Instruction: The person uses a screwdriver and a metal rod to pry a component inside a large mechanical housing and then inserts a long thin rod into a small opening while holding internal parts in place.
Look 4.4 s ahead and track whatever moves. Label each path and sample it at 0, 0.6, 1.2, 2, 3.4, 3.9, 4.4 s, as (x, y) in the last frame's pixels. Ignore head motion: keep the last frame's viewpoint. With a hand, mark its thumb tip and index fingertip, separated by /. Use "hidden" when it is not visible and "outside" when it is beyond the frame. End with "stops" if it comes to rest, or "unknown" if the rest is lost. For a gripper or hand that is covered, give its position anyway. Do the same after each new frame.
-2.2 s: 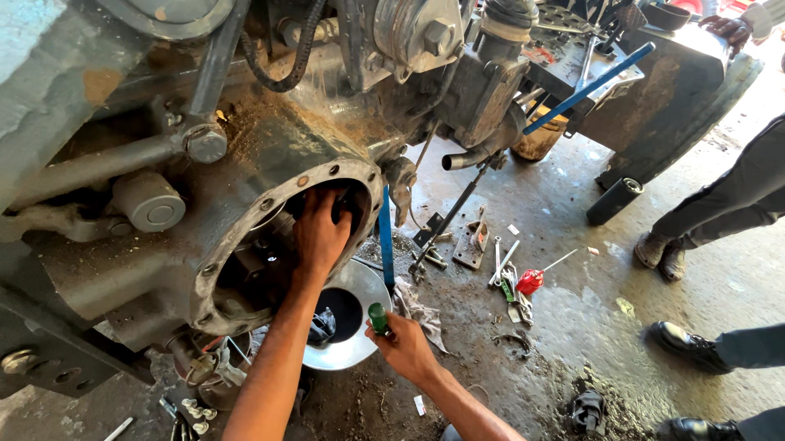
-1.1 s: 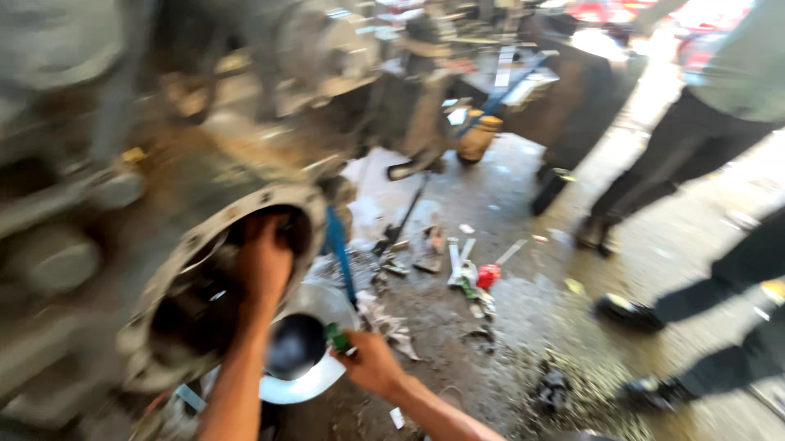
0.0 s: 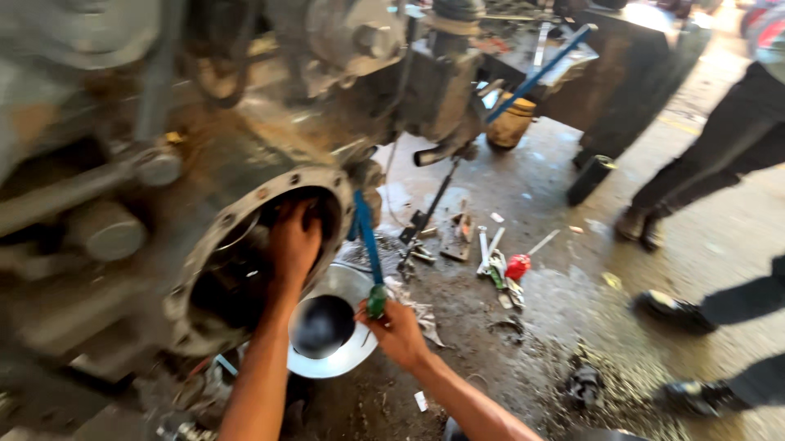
long screwdriver with green handle: (375, 310) (359, 299) (354, 303) (371, 297) stops
left hand: (313, 213)/(310, 198) (314, 209)/(308, 196) (305, 212)/(300, 195) (308, 207)/(299, 187) (298, 201)/(289, 185) stops
right hand: (361, 318)/(360, 309) (345, 306)/(347, 293) (346, 314)/(344, 300) (359, 310)/(358, 299) stops

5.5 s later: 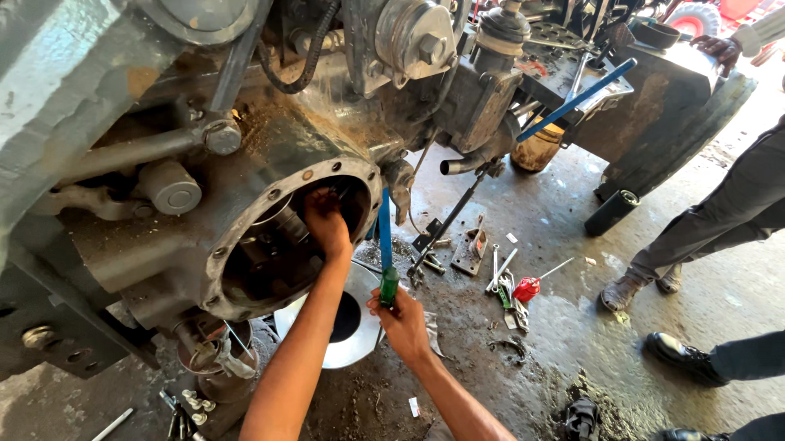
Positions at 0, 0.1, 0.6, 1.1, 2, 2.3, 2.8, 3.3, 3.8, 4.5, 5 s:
right hand: (378, 307)/(374, 295) (378, 306)/(375, 294) (379, 307)/(375, 296) (377, 307)/(373, 297) (375, 306)/(373, 297) (374, 307)/(372, 297) (375, 309)/(373, 298) (392, 312)/(389, 302) (383, 313)/(379, 301) stops

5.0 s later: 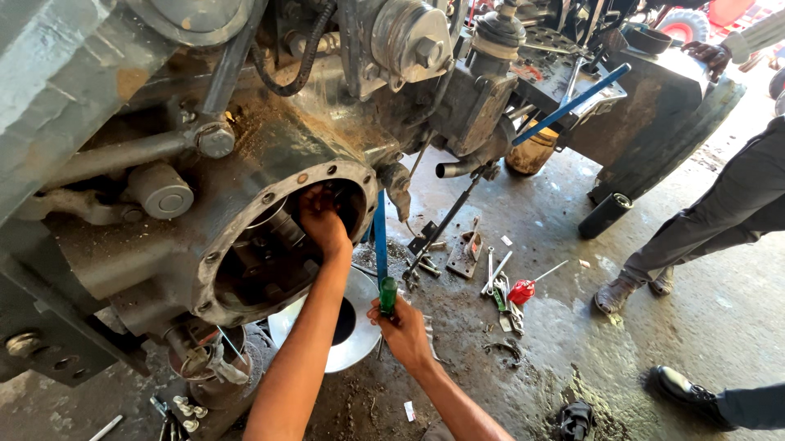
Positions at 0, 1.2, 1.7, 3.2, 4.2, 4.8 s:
long screwdriver with green handle: (388, 306) (384, 306) (387, 303) (344, 333) (434, 323) (418, 331)
left hand: (327, 194)/(321, 189) (325, 199)/(323, 190) (325, 197)/(322, 187) (335, 313)/(346, 294) (358, 307)/(364, 289) (332, 289)/(325, 265)
right hand: (380, 318)/(375, 306) (378, 317)/(373, 306) (380, 315)/(375, 303) (332, 342)/(328, 318) (403, 298)/(392, 304) (393, 299)/(383, 300)

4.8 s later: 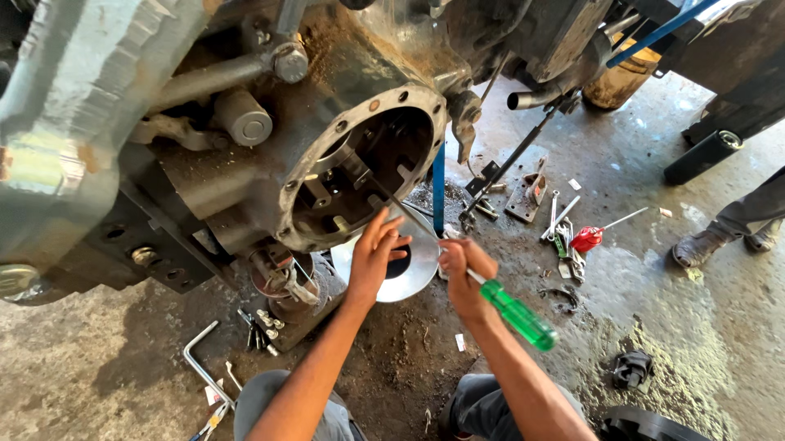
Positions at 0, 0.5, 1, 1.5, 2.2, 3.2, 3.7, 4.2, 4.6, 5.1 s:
long screwdriver with green handle: (478, 279) (455, 293) (455, 294) (455, 290) (489, 269) (475, 273) (474, 272) (487, 265) (492, 263) (504, 250)
left hand: (391, 231)/(384, 207) (391, 233)/(399, 217) (395, 234)/(403, 215) (399, 232)/(405, 213) (415, 238)/(424, 232) (362, 203)/(359, 188) (352, 202)/(349, 188) (349, 198)/(350, 187) (349, 198)/(350, 187) (344, 199)/(361, 190)
right hand: (454, 245)/(443, 245) (426, 261)/(424, 260) (424, 266)/(428, 259) (424, 265)/(425, 253) (477, 239)/(459, 244) (454, 242)/(442, 244) (455, 244)/(444, 246) (468, 236)/(455, 241) (473, 234)/(460, 239) (486, 227)/(474, 234)

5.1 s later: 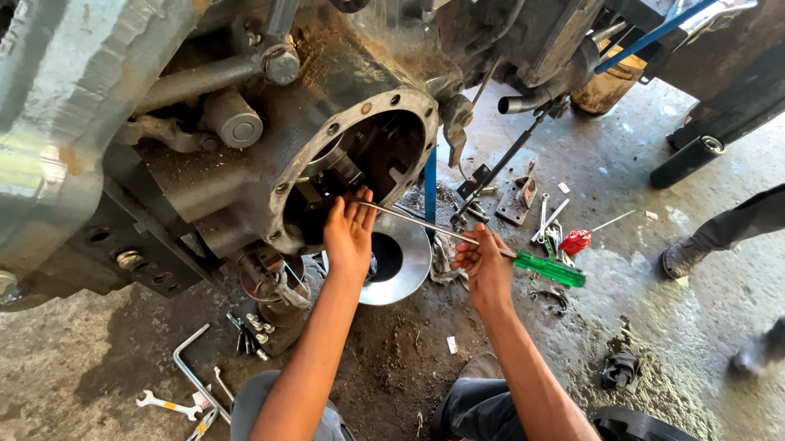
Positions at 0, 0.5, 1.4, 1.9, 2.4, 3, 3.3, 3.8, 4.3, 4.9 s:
long screwdriver with green handle: (497, 250) (543, 245) (492, 265) (492, 266) (495, 266) (500, 269) (501, 267) (504, 268) (477, 282) (400, 290)
left hand: (337, 200)/(354, 191) (348, 205)/(364, 196) (395, 222)/(365, 189) (396, 219)/(363, 181) (383, 212)/(366, 196) (380, 243)/(388, 225) (391, 259)/(396, 243) (385, 255)/(397, 238) (378, 238)/(386, 228) (350, 231)/(366, 224)
right hand: (479, 227)/(468, 235) (530, 218)/(513, 228) (470, 235)/(462, 239) (470, 235)/(462, 240) (477, 235)/(466, 240) (481, 233)/(468, 239) (484, 232)/(471, 237) (486, 232)/(474, 238) (455, 248)/(444, 253) (369, 261)/(366, 246)

